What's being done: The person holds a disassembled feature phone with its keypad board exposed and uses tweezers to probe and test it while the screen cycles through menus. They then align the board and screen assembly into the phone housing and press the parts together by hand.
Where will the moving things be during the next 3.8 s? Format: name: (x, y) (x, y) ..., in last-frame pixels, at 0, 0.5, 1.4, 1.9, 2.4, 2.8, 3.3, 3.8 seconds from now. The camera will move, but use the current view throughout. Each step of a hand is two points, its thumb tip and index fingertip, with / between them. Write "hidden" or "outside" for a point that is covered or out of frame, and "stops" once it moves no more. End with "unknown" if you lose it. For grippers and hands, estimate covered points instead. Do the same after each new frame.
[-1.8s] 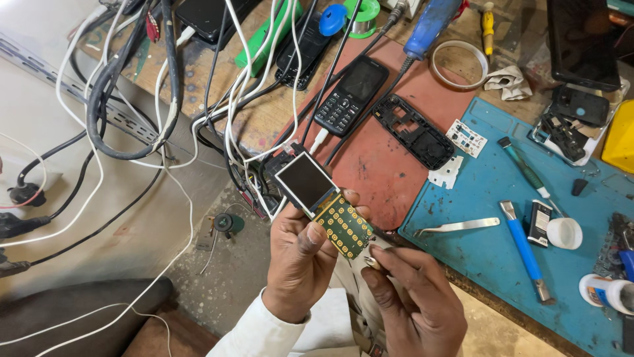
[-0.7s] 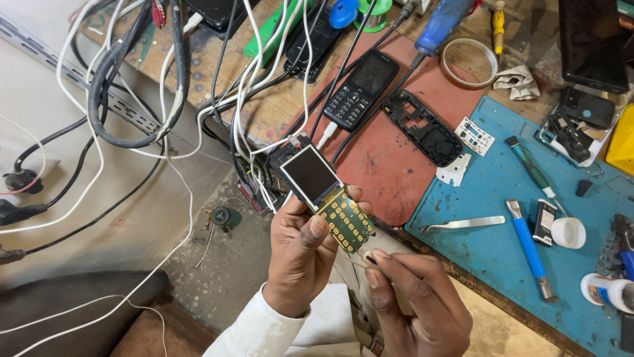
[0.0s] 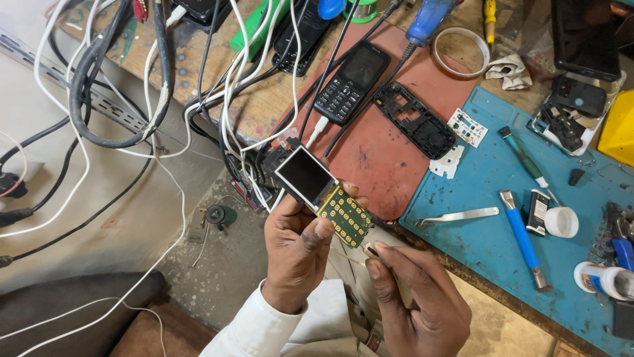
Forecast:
feature phone circuit board with screen: (325, 198) (328, 196) (328, 196) (355, 189) (344, 179) (354, 180) (381, 204) (373, 209)
white charging cable: (371, 251) (374, 250) (362, 253) (373, 260) (364, 259) (354, 267) (351, 281) (348, 295)
black phone battery: (537, 213) (537, 213) (537, 213) (537, 213) (537, 213) (537, 213) (486, 210) (428, 207)
left hand: (323, 224)/(331, 183) (329, 223)/(333, 174) (337, 223)/(333, 179) (338, 231)/(381, 193) (352, 234)/(362, 193) (329, 222)/(369, 205) (386, 256)/(372, 207) (347, 230)/(377, 231)
right hand: (372, 265)/(382, 244) (375, 263)/(384, 242) (359, 265)/(374, 245) (387, 266)/(364, 261) (528, 222)/(549, 226) (536, 211)/(563, 211) (534, 202)/(564, 200) (437, 219)/(459, 180)

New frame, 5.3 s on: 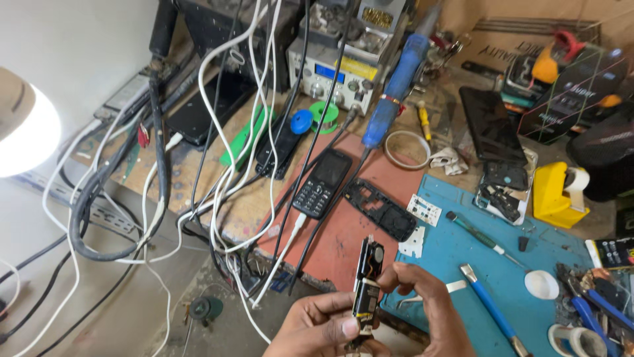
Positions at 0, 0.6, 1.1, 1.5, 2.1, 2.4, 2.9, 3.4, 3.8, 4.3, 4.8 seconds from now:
feature phone circuit board with screen: (367, 288) (364, 280) (356, 269) (357, 266) (355, 264) (370, 264) (397, 263) (368, 265) (313, 255) (321, 251) (310, 251)
white charging cable: (258, 329) hidden hidden hidden hidden hidden hidden hidden (303, 333) (315, 318) (299, 315)
black phone battery: (368, 302) (366, 298) (358, 287) (360, 285) (355, 283) (371, 283) hidden hidden hidden hidden hidden
left hand: (353, 320)/(371, 303) (345, 318)/(354, 290) (319, 302)/(329, 278) (310, 296)/(320, 275) (319, 288)/(323, 271) (322, 285)/(328, 273) unknown
right hand: (372, 342)/(405, 271) (408, 296)/(404, 269) (397, 266)/(379, 251) (389, 239)/(380, 263) (395, 261)/(379, 241) (398, 230)/(383, 246) (422, 242)/(395, 244) (407, 233)/(388, 241) (399, 311)/(437, 266) (411, 307)/(430, 280) (411, 289)/(416, 263)

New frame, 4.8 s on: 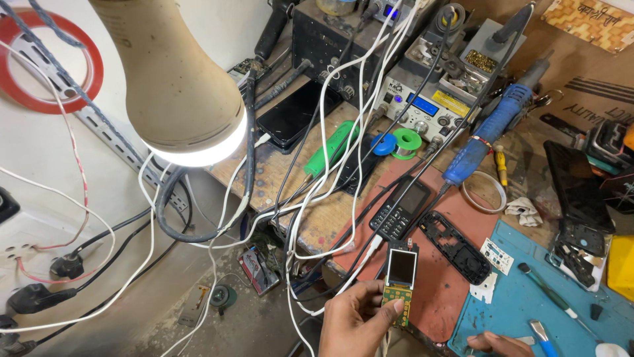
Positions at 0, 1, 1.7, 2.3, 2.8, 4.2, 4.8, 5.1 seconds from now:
feature phone circuit board with screen: (399, 286) (395, 302) (394, 304) (390, 307) (390, 307) (384, 312) (371, 311) (362, 310)
white charging cable: (385, 345) outside outside outside outside outside outside outside
left hand: (397, 306)/(394, 289) (397, 324)/(392, 305) (397, 326)/(391, 308) (395, 328)/(388, 311) (397, 329)/(389, 312) (389, 337)/(382, 321) (375, 335)/(368, 320) (365, 334)/(358, 315)
right hand: (467, 337)/(477, 313) outside outside outside outside outside outside outside

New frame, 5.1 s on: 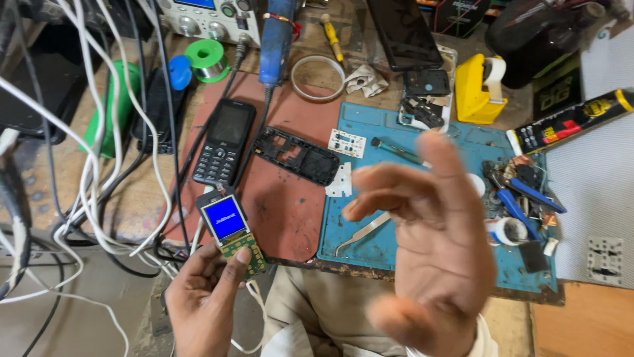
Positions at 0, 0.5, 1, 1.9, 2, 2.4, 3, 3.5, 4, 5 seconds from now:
white charging cable: (262, 307) (262, 310) (265, 303) (263, 303) (264, 304) (265, 303) (264, 301) (265, 298) stops
metal tweezers: (367, 230) (367, 230) (387, 213) (379, 242) (382, 246) (399, 266) (403, 262) (281, 246) (269, 246) (268, 245)
right hand: (371, 290)/(425, 155) (356, 244)/(351, 218) (348, 244)/(344, 228) (380, 243)/(387, 234) (378, 246)/(387, 236) (404, 270)/(383, 255) (416, 268)/(399, 228) (298, 263)/(295, 243) (286, 266)/(278, 244) (287, 266)/(276, 243)

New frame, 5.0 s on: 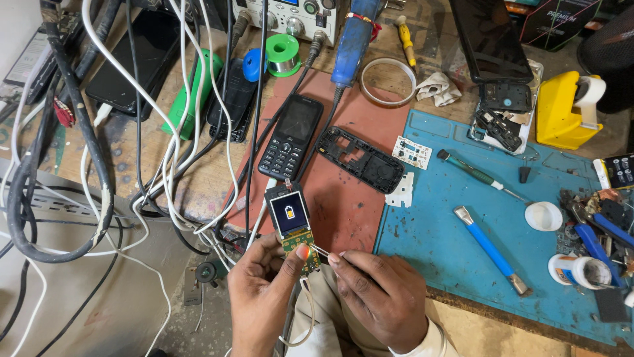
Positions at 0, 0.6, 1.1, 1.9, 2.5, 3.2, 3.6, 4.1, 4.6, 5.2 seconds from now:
metal tweezers: (328, 255) (326, 256) (324, 255) (324, 255) (326, 257) outside hidden hidden hidden hidden
right hand: (340, 277)/(335, 254) (339, 277)/(334, 254) (337, 278)/(332, 255) (336, 277)/(331, 254) (338, 278)/(333, 256) (612, 293)/(616, 277) outside outside/(631, 282) (374, 330)/(389, 326) (339, 329)/(362, 324)

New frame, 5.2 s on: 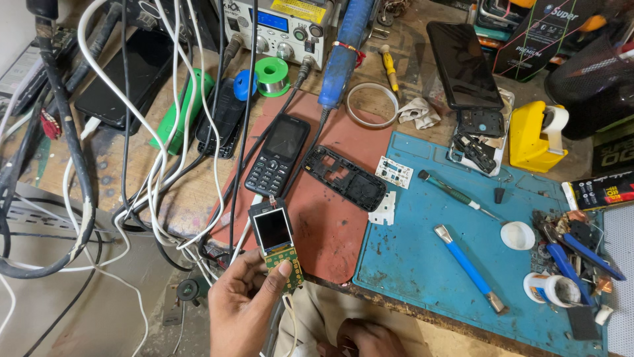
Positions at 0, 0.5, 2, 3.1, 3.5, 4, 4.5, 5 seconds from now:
metal tweezers: hidden hidden (356, 241) (340, 266) stops
right hand: (325, 351)/(347, 344) (339, 353)/(347, 348) (368, 253)/(366, 236) (348, 282)/(336, 232) (348, 279)/(336, 237) (352, 280)/(341, 243) (350, 280)/(339, 238) (348, 279)/(341, 233)

